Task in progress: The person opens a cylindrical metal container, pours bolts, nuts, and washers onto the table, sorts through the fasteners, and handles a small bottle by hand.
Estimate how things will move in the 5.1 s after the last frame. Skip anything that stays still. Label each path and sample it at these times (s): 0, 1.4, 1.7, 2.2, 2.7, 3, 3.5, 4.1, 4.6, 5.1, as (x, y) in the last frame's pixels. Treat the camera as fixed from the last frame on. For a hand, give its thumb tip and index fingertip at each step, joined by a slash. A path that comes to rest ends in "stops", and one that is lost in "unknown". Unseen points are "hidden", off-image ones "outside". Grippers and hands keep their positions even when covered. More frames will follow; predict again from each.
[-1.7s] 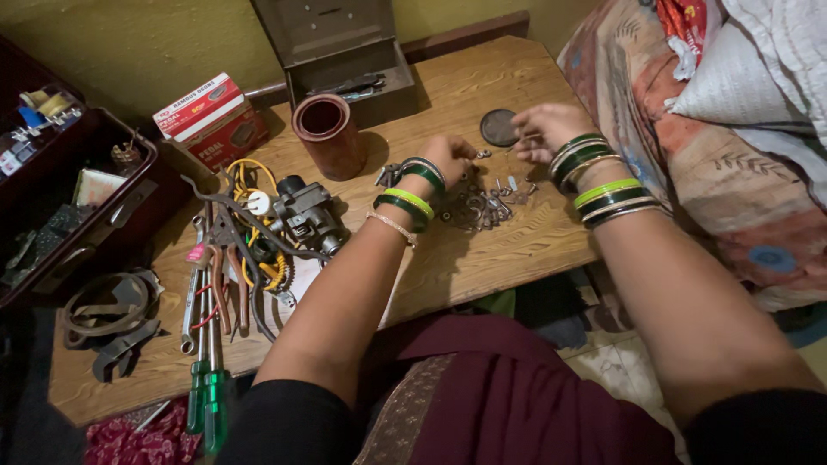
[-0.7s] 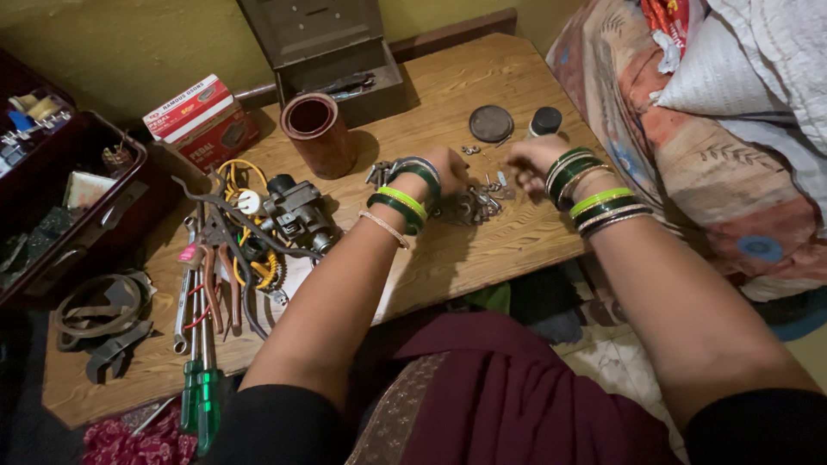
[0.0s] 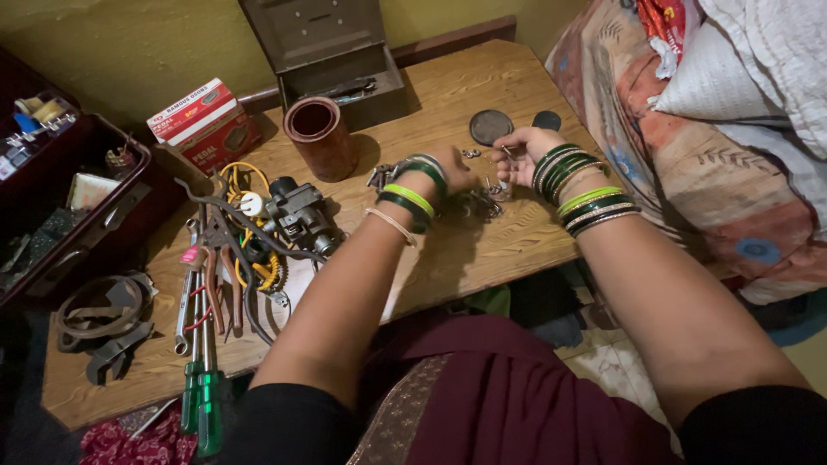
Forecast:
handful of steel bolts: (509, 155) (487, 148) (488, 153) (426, 169) (388, 173) (411, 157) (449, 148) (468, 153) (471, 167) (458, 158)
left hand: (476, 183)/(453, 171) (478, 186)/(466, 178) (455, 188)/(451, 183) (420, 166)/(415, 164) (397, 160)/(397, 165) (419, 144)/(415, 147) (454, 161)/(444, 148) (459, 159)/(455, 154) (469, 178)/(462, 174) (417, 146)/(410, 144)
right hand: (504, 140)/(497, 144) (484, 132)/(486, 139) (488, 136)/(486, 141) (437, 159)/(429, 160) (412, 158)/(403, 158) (428, 148)/(422, 147) (466, 142)/(449, 135) (478, 136)/(475, 138) (477, 165)/(476, 165) (461, 137)/(464, 148)

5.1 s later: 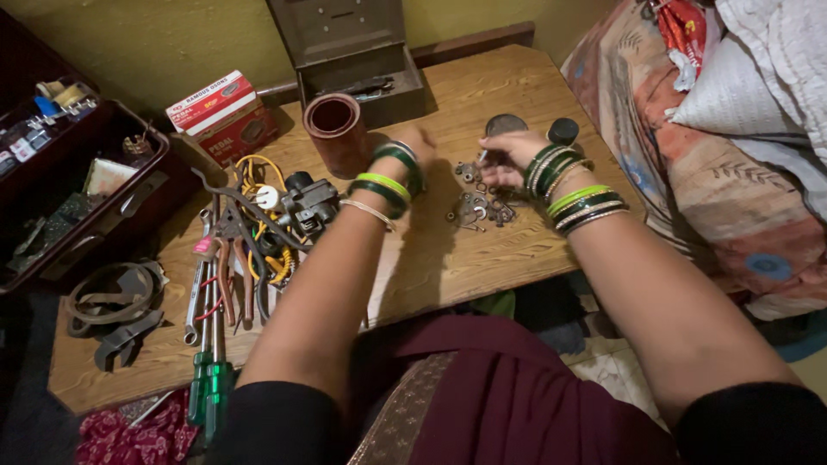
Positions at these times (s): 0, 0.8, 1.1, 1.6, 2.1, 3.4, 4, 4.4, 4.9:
handful of steel bolts: (486, 159) (406, 172) (392, 176) (407, 174) stops
left hand: (436, 147)/(429, 144) (384, 182)/(380, 171) (383, 190)/(380, 180) (378, 182)/(380, 174) (394, 174)/(392, 171) (458, 196)/(448, 190) (465, 181)/(478, 166) (480, 162)/(485, 156) (483, 162)/(482, 155)
right hand: (483, 140)/(485, 150) (395, 135)/(399, 159) (383, 132)/(385, 166) (398, 125)/(397, 156) (443, 102)/(440, 131) (505, 186)/(501, 175) (512, 176)/(504, 160) (509, 180)/(506, 168) (513, 187)/(502, 171)

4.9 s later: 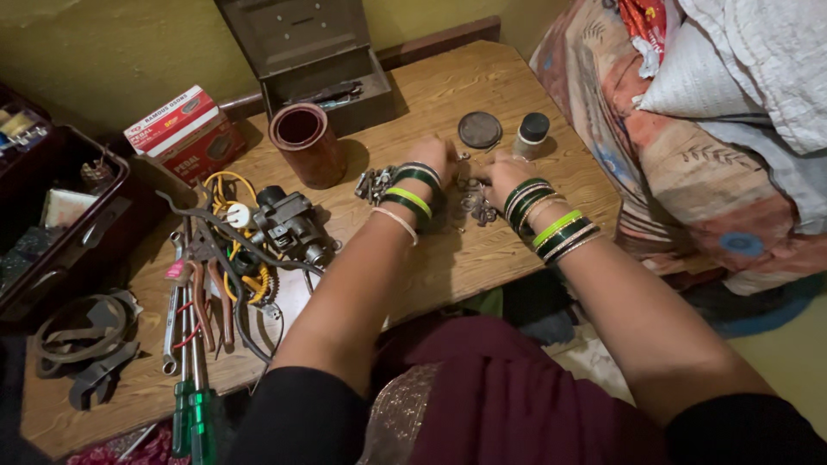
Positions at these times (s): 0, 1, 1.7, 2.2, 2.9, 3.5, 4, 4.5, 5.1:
pile of nuts and washers: (476, 201) (476, 201) (476, 201) (476, 201) (476, 201) (453, 199) (450, 200) (464, 206) (477, 207)
left hand: (453, 166)/(452, 159) (368, 179)/(360, 174) (444, 234)/(446, 222) (441, 229)/(435, 226) (428, 194)/(424, 179) (436, 203)/(437, 199) (439, 207)/(435, 199) (449, 204)/(445, 195) (450, 189)/(453, 184)
right hand: (484, 191)/(472, 175) (481, 196)/(473, 180) (483, 190)/(473, 178) (486, 190)/(473, 178) (482, 191)/(476, 179) (456, 175)/(452, 148) (434, 186)/(423, 166) (462, 196)/(448, 175) (474, 184)/(460, 161)

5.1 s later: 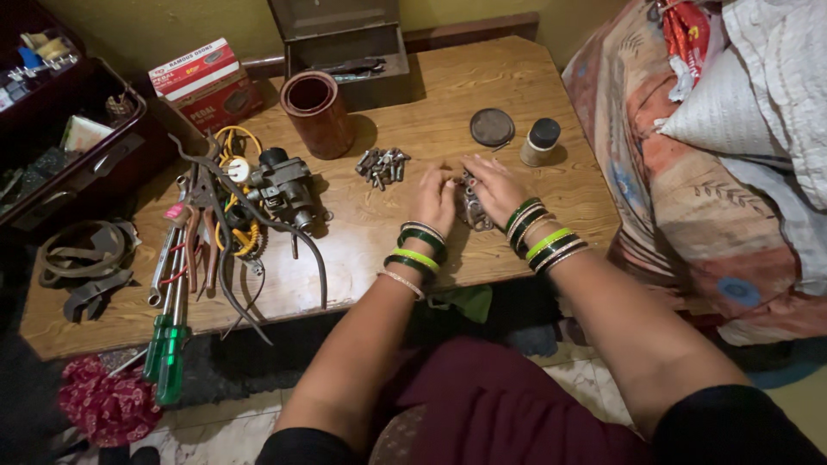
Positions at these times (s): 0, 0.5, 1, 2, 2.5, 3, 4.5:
left hand: (449, 182)/(453, 178) (433, 172)/(437, 168) (434, 153)/(441, 152) (450, 170)/(450, 168) (417, 135)/(421, 126) (402, 138)/(403, 133) (460, 140)/(463, 148)
right hand: (473, 181)/(462, 155) (493, 170)/(486, 146) (501, 166)/(494, 144) (494, 167)/(486, 149) (497, 167)/(490, 147) (500, 164)/(490, 143) (494, 167)/(496, 166)

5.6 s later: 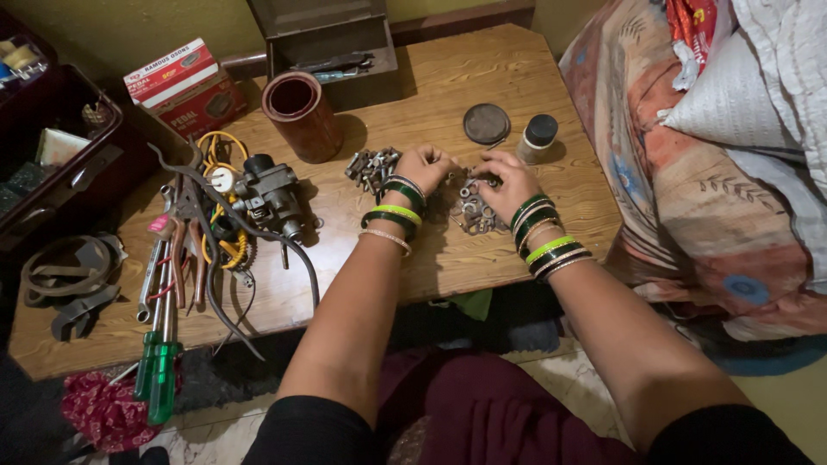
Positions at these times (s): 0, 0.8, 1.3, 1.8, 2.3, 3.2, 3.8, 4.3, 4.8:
handful of small screws: hidden hidden (451, 165) (435, 159) (431, 164) (441, 166) (438, 162) (430, 154) (430, 159)
left hand: (453, 160)/(448, 165) (441, 155)/(434, 163) (450, 147)/(457, 152) (439, 145)/(441, 137) (437, 150)/(437, 140) (450, 143)/(454, 147) (446, 148)/(444, 141) (426, 128)/(440, 138) (428, 136)/(438, 143)
right hand: (478, 186)/(477, 175) (483, 173)/(486, 170) (467, 159)/(465, 153) (478, 170)/(486, 166) (475, 172)/(478, 169) (489, 134)/(481, 133) (487, 147)/(486, 137) (486, 150)/(485, 150) (484, 156)/(483, 151)

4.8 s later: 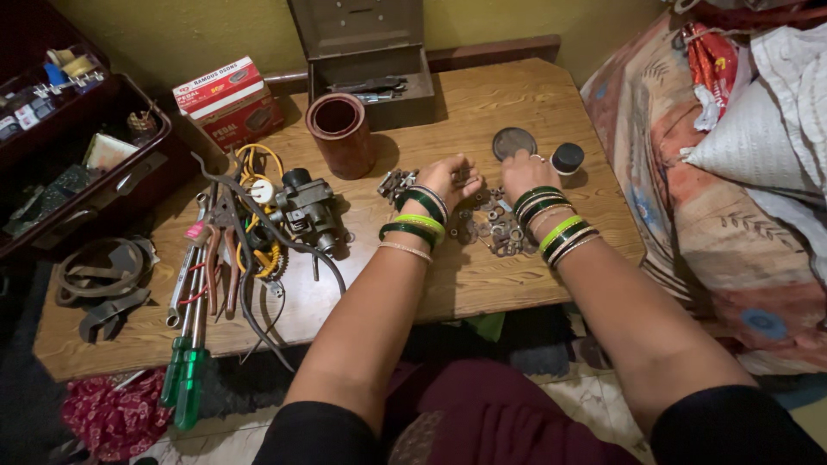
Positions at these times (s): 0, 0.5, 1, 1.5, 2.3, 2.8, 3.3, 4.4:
left hand: (459, 155)/(467, 161) (473, 155)/(482, 164) (472, 161)/(479, 169) (469, 167)/(473, 173) (473, 248)/(480, 237) (481, 236)/(476, 231) (484, 246)/(483, 240) (452, 173)/(462, 184)
right hand: (513, 177)/(512, 172) (484, 148)/(483, 146) (526, 207)/(539, 203) (534, 203)/(541, 203) (522, 219)/(531, 217) (528, 215)/(531, 219) (526, 212)/(536, 214) (495, 250)/(497, 238)

